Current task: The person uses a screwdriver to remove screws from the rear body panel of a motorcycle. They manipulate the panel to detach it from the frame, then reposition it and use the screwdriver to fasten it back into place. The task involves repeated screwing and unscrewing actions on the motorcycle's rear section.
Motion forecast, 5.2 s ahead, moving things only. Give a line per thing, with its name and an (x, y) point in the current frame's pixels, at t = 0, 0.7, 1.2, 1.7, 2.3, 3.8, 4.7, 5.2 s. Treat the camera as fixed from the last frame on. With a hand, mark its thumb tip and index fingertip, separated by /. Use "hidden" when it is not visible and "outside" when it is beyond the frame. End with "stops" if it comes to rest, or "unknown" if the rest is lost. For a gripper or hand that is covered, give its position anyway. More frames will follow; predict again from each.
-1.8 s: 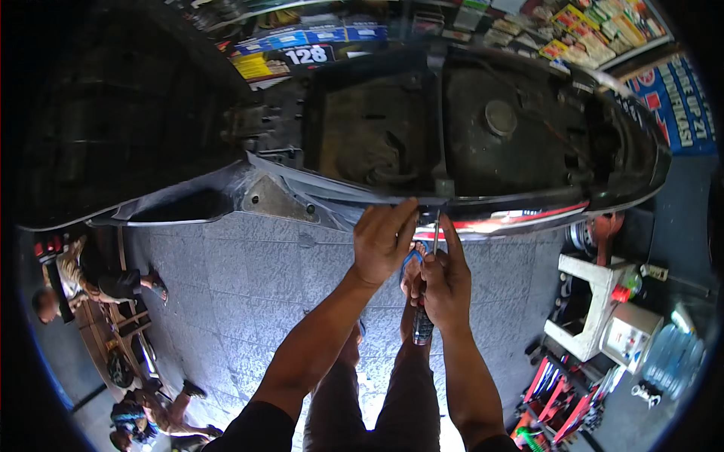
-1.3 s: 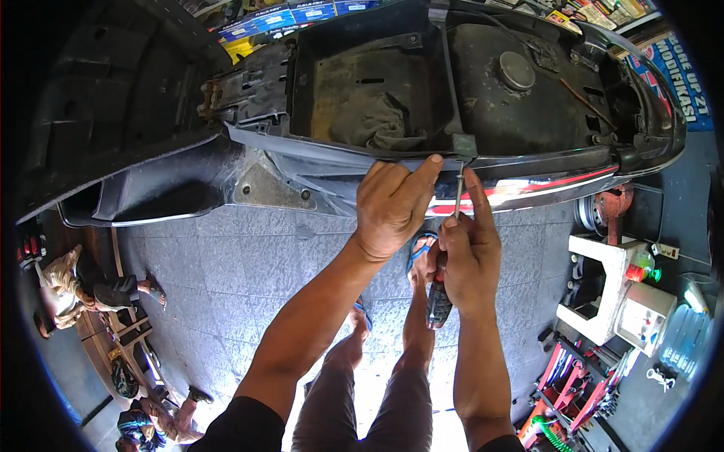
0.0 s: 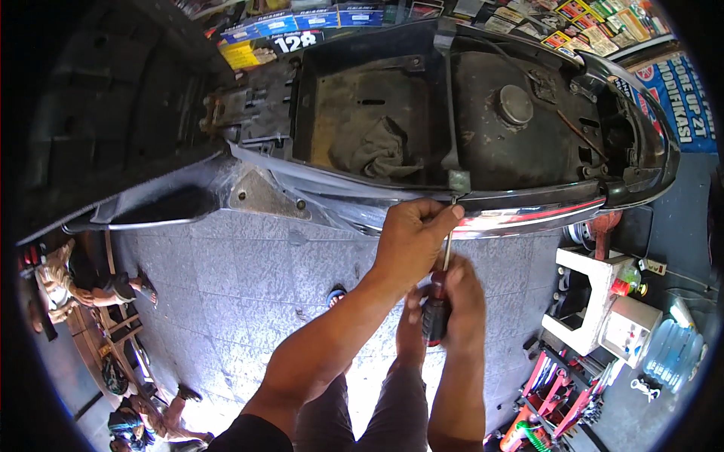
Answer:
red and black screwdriver: (440, 280) (440, 282) (436, 290) (436, 290) (440, 288) (526, 224) (446, 57) (294, 369)
small metal screw: (455, 200) (446, 207) (440, 215) (439, 217) (439, 227) hidden hidden hidden
handful of screws: hidden hidden hidden hidden hidden (330, 282) (303, 303) (201, 359)
left hand: (462, 209)/(452, 229) (308, 202)/(330, 206) (239, 138)/(257, 116) (238, 139)/(256, 120) (235, 139)/(254, 118) (311, 250)/(325, 264) (270, 290)/(302, 280) (147, 323)/(185, 278)
right hand: (453, 268)/(436, 258) (464, 324)/(433, 307) (463, 310)/(412, 314) (445, 307)/(421, 293) (425, 300)/(436, 293) (517, 245)/(520, 248) (424, 78)/(435, 81) (269, 378)/(253, 338)

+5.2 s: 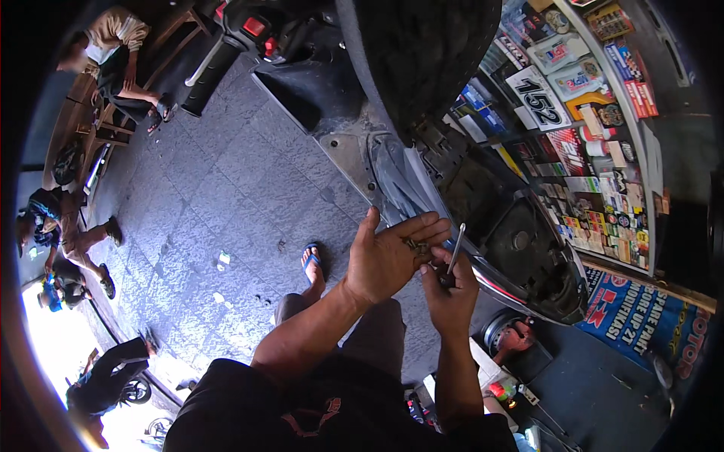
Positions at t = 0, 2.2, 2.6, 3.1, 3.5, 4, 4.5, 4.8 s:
red and black screwdriver: (451, 267) (549, 171) (528, 186) (524, 189) (525, 190) (526, 190) (530, 188) (532, 187)
small metal screw: hidden (541, 163) hidden hidden hidden hidden (525, 187) (526, 187)
left hand: (370, 206)/(437, 218) (540, 166)/(534, 172) (516, 185)/(509, 184) (513, 188)/(509, 186) (515, 187)/(510, 186) (522, 207)/(519, 183) stops
right hand: (424, 267)/(436, 250) (541, 169)/(542, 167) (527, 190)/(527, 188) (523, 193)/(526, 191) (523, 194)/(525, 192) stops

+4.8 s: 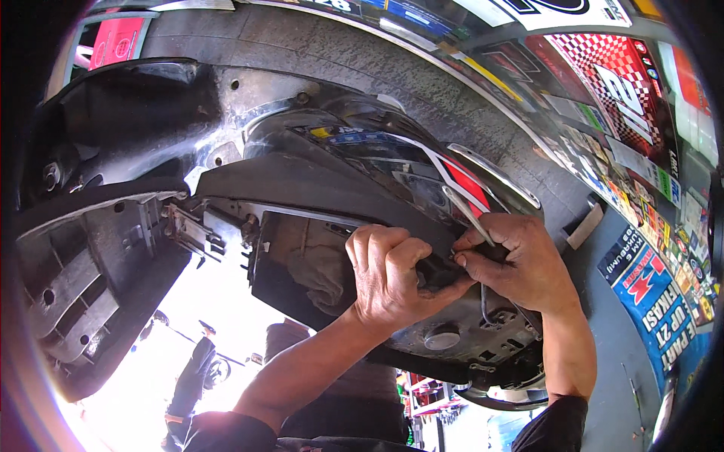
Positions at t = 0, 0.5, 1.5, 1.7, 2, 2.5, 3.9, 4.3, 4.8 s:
red and black screwdriver: (486, 235) (488, 226) (551, 307) (519, 360) (539, 368) (464, 335) (454, 328) (451, 327) (451, 322)
left hand: (461, 273)/(428, 243) (462, 275)/(432, 236) (463, 277)/(445, 244) (463, 276)/(445, 245) (460, 273)/(442, 241) (465, 278)/(446, 243) (470, 284)/(445, 245) (468, 287)/(444, 247) (436, 273)/(437, 245)
right hand: (467, 260)/(468, 244) (466, 257)/(466, 247) (523, 328)/(530, 271) (508, 393)/(524, 344) (512, 388)/(521, 367) (464, 311)/(460, 281) (450, 301)/(445, 289) (450, 293)/(444, 282) (453, 292)/(442, 280)

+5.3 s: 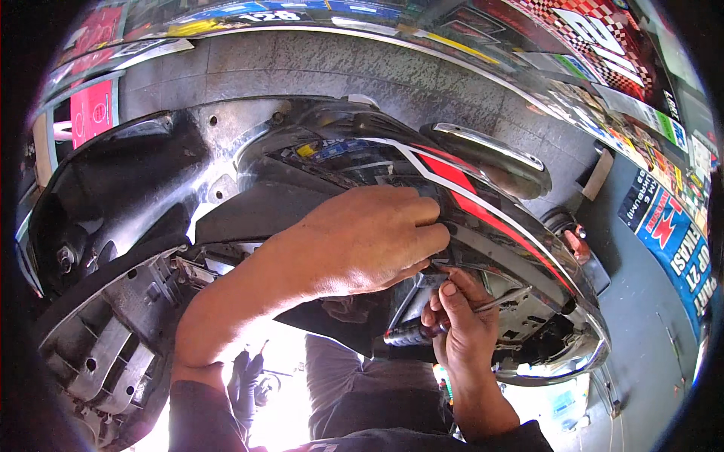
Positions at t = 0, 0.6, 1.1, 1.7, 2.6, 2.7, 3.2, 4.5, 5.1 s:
left hand: (417, 265)/(420, 243) (418, 266)/(416, 246) (415, 265)/(434, 238) (413, 266)/(426, 241) (411, 285)/(416, 260) stops

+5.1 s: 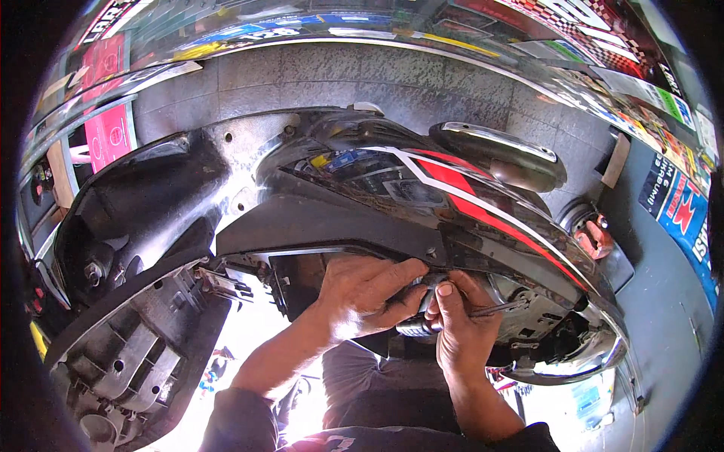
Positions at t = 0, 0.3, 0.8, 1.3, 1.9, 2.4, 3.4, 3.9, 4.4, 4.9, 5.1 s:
red and black screwdriver: (455, 318) (453, 319) (452, 320) (454, 319) (449, 321) (444, 321) (448, 317) (450, 317) (454, 321) (515, 360) (582, 288)
left hand: (419, 288)/(422, 266) (420, 288)/(421, 267) (419, 288)/(419, 267) (414, 287)/(415, 266) (408, 270)/(429, 248) (408, 274)/(439, 251) (433, 267)/(439, 248) (417, 267)/(425, 259) (422, 267)/(427, 259) (430, 260)/(445, 250) (438, 253)/(446, 246)
right hand: (443, 285)/(442, 273) (441, 286)/(441, 274) (436, 286)/(441, 282) (434, 287)/(439, 281) (436, 287)/(441, 282) (439, 284)/(443, 276) (442, 281)/(447, 268) (441, 283)/(444, 271) (444, 286)/(448, 270) (485, 382)/(497, 344) (566, 328)/(579, 277)

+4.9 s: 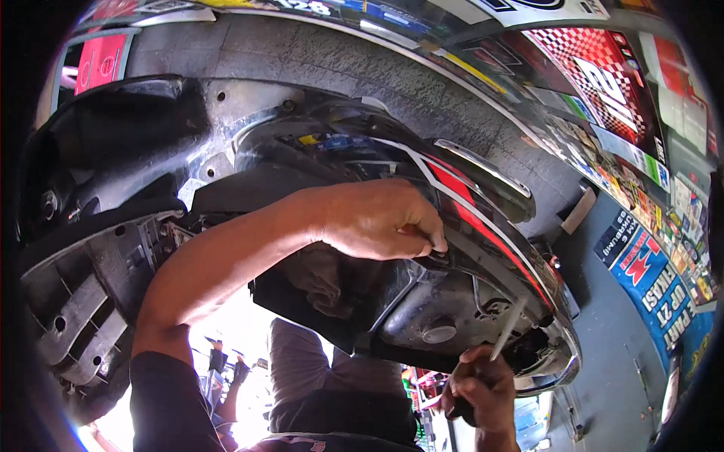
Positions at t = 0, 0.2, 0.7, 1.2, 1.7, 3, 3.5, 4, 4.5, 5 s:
red and black screwdriver: (491, 362) (559, 299) (539, 247) (516, 191) (497, 174) (484, 172) (492, 184) stops
left hand: (429, 256)/(441, 250) (436, 251)/(441, 247) (438, 256)/(440, 248) (438, 256)/(436, 250) (439, 257)/(436, 248) (432, 246)/(432, 238) (429, 270)/(426, 241) (452, 279)/(424, 253) (453, 276)/(417, 252) (464, 277)/(425, 251)
right hand: (463, 381)/(473, 347) (545, 332)/(555, 291) (577, 278)/(552, 231) (561, 183)/(525, 134) (510, 131)/(506, 122) (492, 132)/(485, 111) (504, 137)/(515, 136) (511, 142)/(507, 129) (508, 150)/(503, 137) (506, 147)/(495, 128)

